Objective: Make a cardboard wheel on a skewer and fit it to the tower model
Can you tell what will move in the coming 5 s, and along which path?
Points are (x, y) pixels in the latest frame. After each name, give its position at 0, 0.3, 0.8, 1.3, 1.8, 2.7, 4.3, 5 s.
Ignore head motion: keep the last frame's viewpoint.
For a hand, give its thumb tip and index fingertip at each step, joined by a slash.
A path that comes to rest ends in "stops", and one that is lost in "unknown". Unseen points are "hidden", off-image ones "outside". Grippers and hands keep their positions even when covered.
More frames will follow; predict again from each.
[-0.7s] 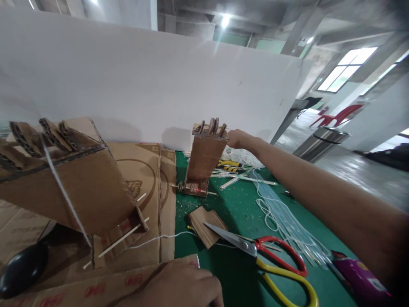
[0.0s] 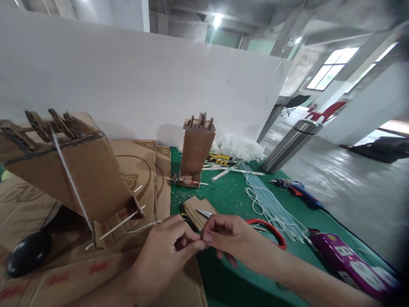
small cardboard disc: hidden hidden hidden hidden (185, 222) (204, 236) (199, 233) (203, 234)
left hand: (198, 238)/(193, 250) (197, 244)/(193, 254) (207, 253)/(201, 253) (188, 216)/(194, 213) (196, 224)/(188, 210) (205, 240)/(212, 232) (198, 231)/(197, 232) (203, 242)/(205, 231)
right hand: (198, 237)/(204, 244) (200, 244)/(203, 251) (209, 201)/(209, 205) (217, 144)/(220, 140) (213, 187)/(214, 193) (204, 229)/(209, 241) unknown

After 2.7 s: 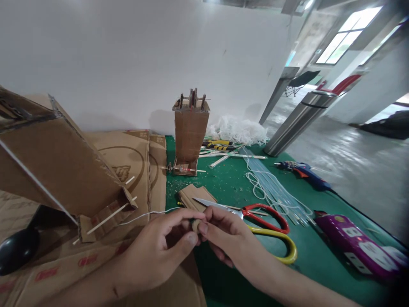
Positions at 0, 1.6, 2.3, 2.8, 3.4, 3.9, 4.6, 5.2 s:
scissors with red and yellow handles: (242, 214) (242, 214) (242, 214) (242, 214) (242, 214) (237, 213) (260, 191) (316, 237)
small cardboard disc: (196, 226) (191, 223) (196, 224) (195, 228) (198, 231) (197, 230) (199, 242) (197, 244)
left hand: (196, 231)/(205, 221) (191, 221)/(189, 222) (196, 232)/(199, 220) (196, 235)/(195, 226) (201, 238)/(198, 231) (190, 235)/(205, 229) (189, 249)/(206, 243) (190, 252)/(196, 246)

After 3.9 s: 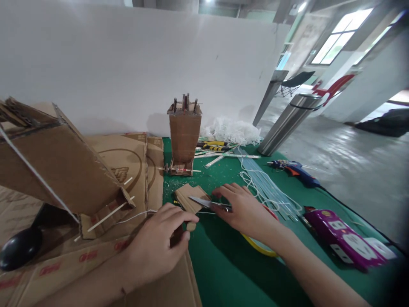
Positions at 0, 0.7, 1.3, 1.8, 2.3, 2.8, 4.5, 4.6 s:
scissors with red and yellow handles: (229, 209) (248, 188) (291, 226) (273, 231) (278, 237) (284, 241) hidden (291, 279)
small cardboard disc: (191, 226) (193, 237) (191, 239) (194, 244) (194, 243) (193, 242) (212, 223) (212, 224)
left hand: (184, 230)/(199, 225) (183, 243)/(199, 238) (185, 246)/(191, 241) (185, 251)/(195, 249) (186, 251)/(194, 246) (188, 250)/(193, 242) (204, 229)/(212, 224) (205, 230)/(214, 224)
right hand: (213, 204)/(212, 199) (230, 182)/(235, 186) (298, 196)/(275, 197) (273, 227)/(261, 216) (267, 240)/(262, 221) (268, 247)/(264, 226) unknown

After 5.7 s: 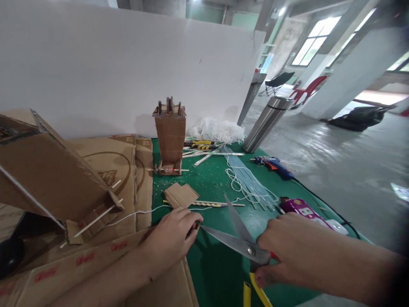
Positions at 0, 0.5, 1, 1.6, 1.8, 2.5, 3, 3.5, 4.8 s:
scissors with red and yellow handles: (256, 253) (257, 251) (258, 247) (258, 251) (260, 253) (249, 251) (245, 252) (242, 244) (232, 247)
small cardboard disc: (197, 223) (198, 223) (200, 218) (197, 217) (198, 217) (195, 211) (194, 214) (192, 209) (189, 202)
left hand: (193, 227)/(203, 227) (194, 226)/(203, 227) (196, 223)/(199, 216) (194, 220)/(199, 218) (195, 220)/(198, 218) (193, 213)/(197, 211) (192, 215)/(196, 216) (190, 211)/(196, 208) (189, 201)/(186, 201)
right hand: (256, 280)/(266, 270) (258, 286)/(290, 280) (257, 280)/(293, 269) (259, 288)/(297, 267) (258, 285)/(300, 274) (245, 281)/(284, 264) (236, 280)/(280, 277) (237, 265)/(280, 261) (223, 271)/(264, 266)

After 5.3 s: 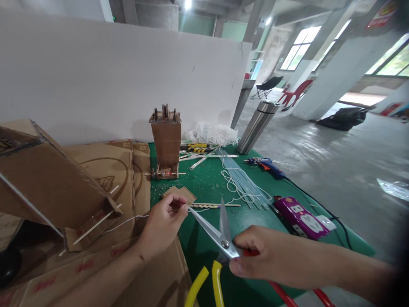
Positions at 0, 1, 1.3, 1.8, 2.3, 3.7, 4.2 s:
scissors with red and yellow handles: (227, 246) (232, 238) (232, 232) (228, 217) (222, 213) (209, 214) (208, 214)
small cardboard disc: (187, 206) (189, 212) (191, 216) (194, 223) (194, 226) (197, 229) (197, 229)
left hand: (188, 204)/(186, 204) (187, 211)/(189, 213) (191, 215)/(191, 217) (196, 223)/(201, 226) (194, 225)/(200, 227) (195, 230)/(198, 229) (195, 230)/(197, 228)
right hand: (228, 277)/(255, 266) (301, 250)/(262, 231) (302, 209)/(258, 213) (256, 162)/(238, 170) (238, 157)/(222, 164) (197, 164)/(193, 182) (199, 159)/(194, 175)

